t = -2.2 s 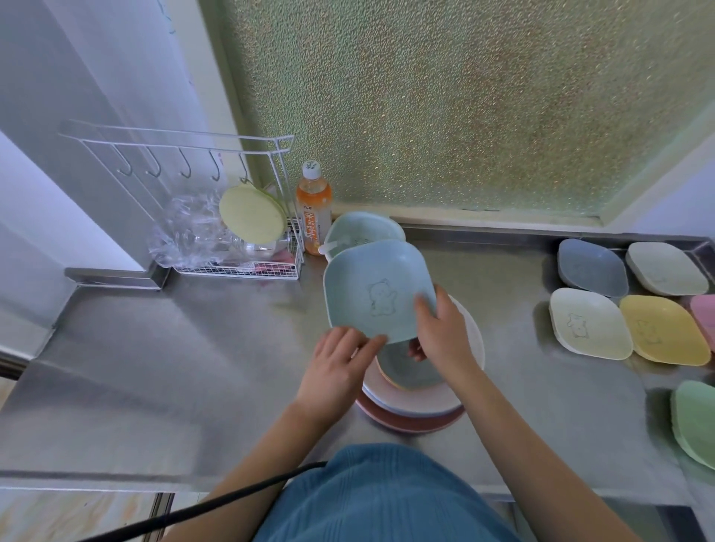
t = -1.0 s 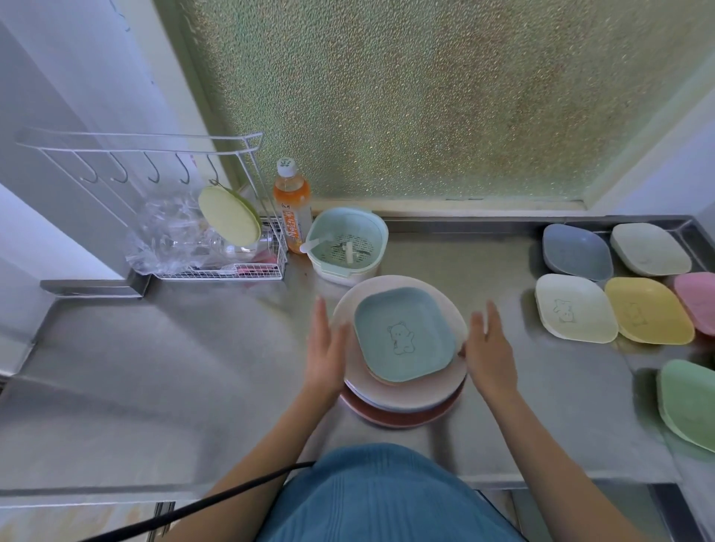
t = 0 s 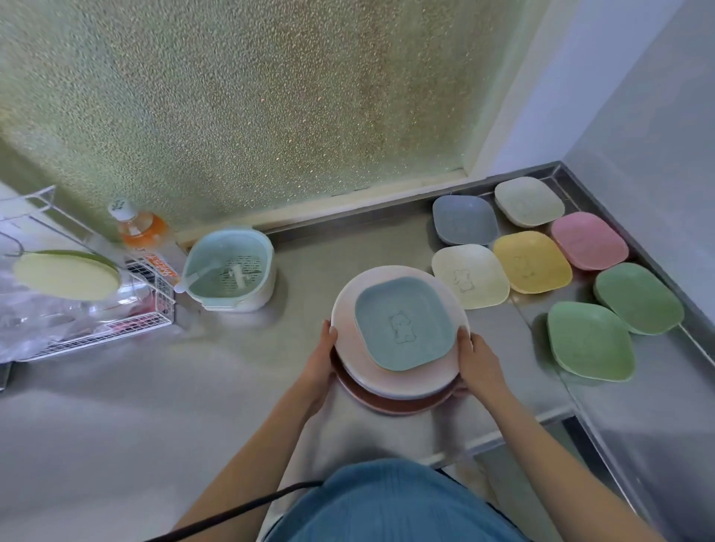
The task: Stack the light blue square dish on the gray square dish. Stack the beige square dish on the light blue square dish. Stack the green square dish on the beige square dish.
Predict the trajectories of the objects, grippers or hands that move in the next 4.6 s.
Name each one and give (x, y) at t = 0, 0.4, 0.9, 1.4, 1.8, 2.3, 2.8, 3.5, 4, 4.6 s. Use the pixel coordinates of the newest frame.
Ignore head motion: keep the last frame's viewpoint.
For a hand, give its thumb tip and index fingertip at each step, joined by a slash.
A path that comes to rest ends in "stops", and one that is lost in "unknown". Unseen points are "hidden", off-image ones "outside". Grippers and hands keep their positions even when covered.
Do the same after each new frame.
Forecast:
light blue square dish: (404, 323) (437, 315) (444, 317) (444, 317) (444, 317) hidden hidden hidden hidden hidden
stack of round plates: (399, 343) (426, 335) (419, 343) stops
beige square dish: (470, 276) (470, 276) (478, 266) (508, 250) (451, 277) (426, 313) (427, 314) (427, 314) (427, 314) hidden
green square dish: (590, 341) (590, 341) (590, 341) (590, 341) (590, 341) (590, 341) (586, 340) (550, 298) (430, 300) (428, 315)
left hand: (337, 326)/(339, 314) (364, 318)/(359, 308) (374, 329)/(364, 315) (376, 330)/(361, 313) (377, 330)/(362, 316) (382, 332)/(365, 314) (379, 333)/(360, 317) (380, 330)/(362, 311) (378, 339)/(373, 318) (363, 315)/(351, 295)
right hand: (462, 324)/(456, 341) (489, 319)/(479, 337) (526, 274)/(528, 282) (544, 274)/(549, 265) (507, 298)/(501, 269) (476, 327)/(482, 293) (563, 369)/(578, 348) (564, 354)/(558, 359) (478, 334)/(476, 329) (481, 316)/(481, 290)

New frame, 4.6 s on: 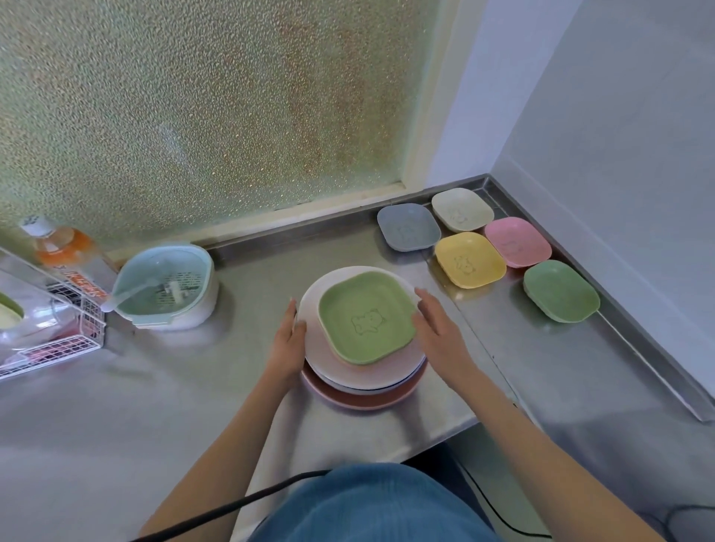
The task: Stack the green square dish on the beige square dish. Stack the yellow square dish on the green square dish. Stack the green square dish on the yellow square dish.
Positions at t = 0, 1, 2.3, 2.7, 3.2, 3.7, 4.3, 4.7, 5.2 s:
yellow square dish: (469, 259) (469, 259) (400, 259) (365, 307) (365, 315) (371, 317) (362, 313) stops
green square dish: (561, 291) (561, 291) (561, 291) (561, 291) (561, 291) (561, 291) (558, 295) (493, 271) (383, 296)
left hand: (303, 321)/(293, 303) (300, 316)/(302, 295) (296, 320)/(312, 323) (320, 302)/(304, 283) (323, 310)/(314, 281) (382, 288)/(385, 260) (419, 286)/(422, 291) (402, 285)/(410, 275) (329, 294)/(315, 286)
right hand: (413, 312)/(414, 287) (430, 307)/(422, 302) (430, 302)/(427, 304) (416, 326)/(409, 331) (404, 313)/(399, 291) (474, 300)/(472, 284) (548, 325)/(535, 313) (505, 313)/(494, 302) (411, 328)/(388, 329)

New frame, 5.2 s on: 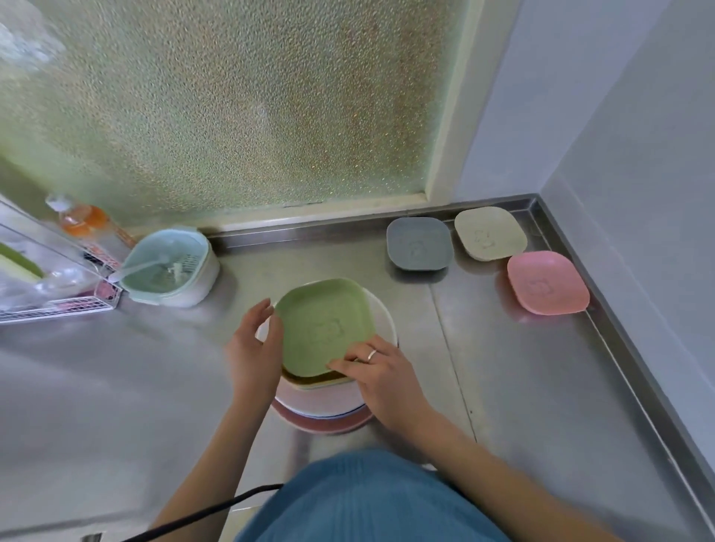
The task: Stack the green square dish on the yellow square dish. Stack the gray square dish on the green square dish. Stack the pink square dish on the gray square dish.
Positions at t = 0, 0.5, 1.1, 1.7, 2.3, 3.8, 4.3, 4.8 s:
gray square dish: (419, 244) (419, 244) (419, 244) (332, 268) (322, 335) hidden hidden hidden
pink square dish: (547, 283) (547, 283) (547, 283) (547, 283) (547, 283) (324, 335) stops
left hand: (275, 312)/(270, 299) (279, 325)/(278, 303) (272, 335)/(273, 308) (265, 333)/(273, 313) (274, 340)/(273, 308) (276, 328)/(288, 316) (279, 335)/(279, 321) (279, 337)/(289, 350)
right hand: (356, 365)/(332, 360) (382, 318)/(369, 301) (429, 279)/(423, 278) (341, 310)/(320, 302) (360, 330)/(345, 322) (363, 366)/(338, 367) (442, 274)/(433, 258) (465, 270)/(467, 250)

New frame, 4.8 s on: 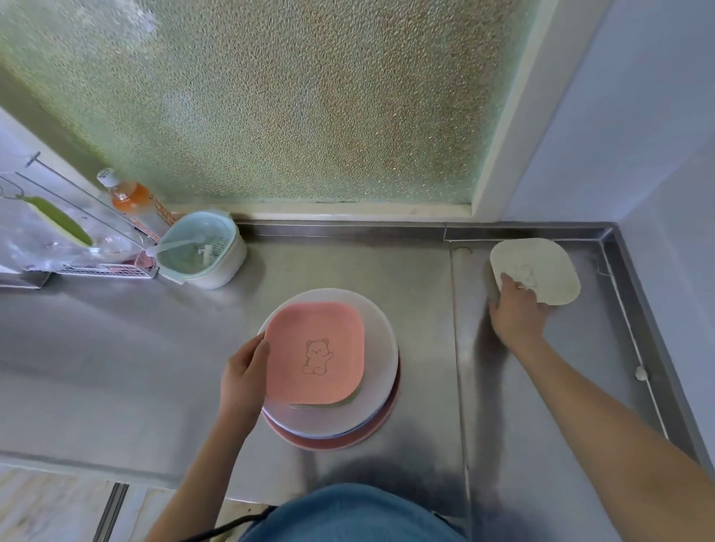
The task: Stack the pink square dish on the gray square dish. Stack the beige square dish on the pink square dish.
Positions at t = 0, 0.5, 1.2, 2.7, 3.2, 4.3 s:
stack of round plates: (330, 372) (330, 372) (330, 372) (326, 369) (296, 302) (285, 285)
pink square dish: (315, 352) (314, 353) (297, 394) hidden hidden hidden
beige square dish: (535, 270) (456, 270) (288, 347) (306, 351) (274, 270) (269, 243)
left hand: (269, 345)/(278, 360) (271, 341)/(287, 345) (254, 324)/(274, 314) (262, 368)/(271, 354) (235, 300)/(245, 297) (230, 274)/(225, 249)
right hand: (499, 303)/(506, 280) (458, 312)/(444, 299) (334, 396)/(314, 384) (378, 377)/(390, 364) (349, 305)/(361, 296) (339, 269)/(345, 239)

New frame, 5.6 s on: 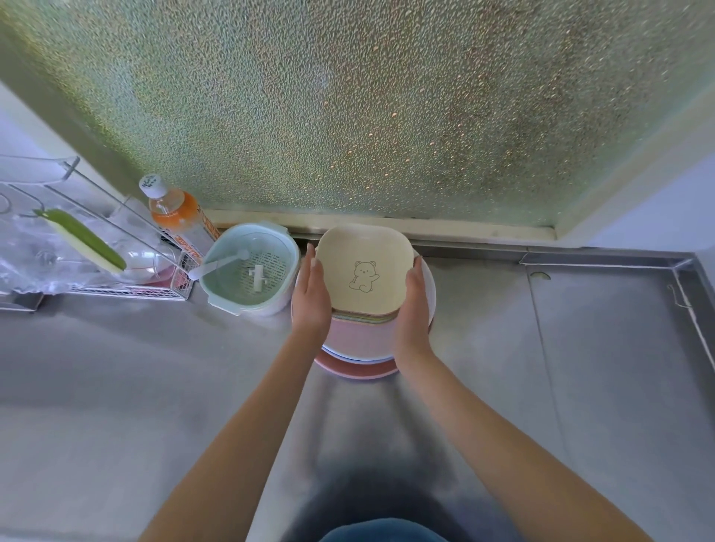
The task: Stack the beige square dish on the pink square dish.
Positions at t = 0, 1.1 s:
left hand: (316, 259)/(310, 243) (319, 256)/(331, 240)
right hand: (405, 267)/(407, 254) (414, 252)/(400, 246)

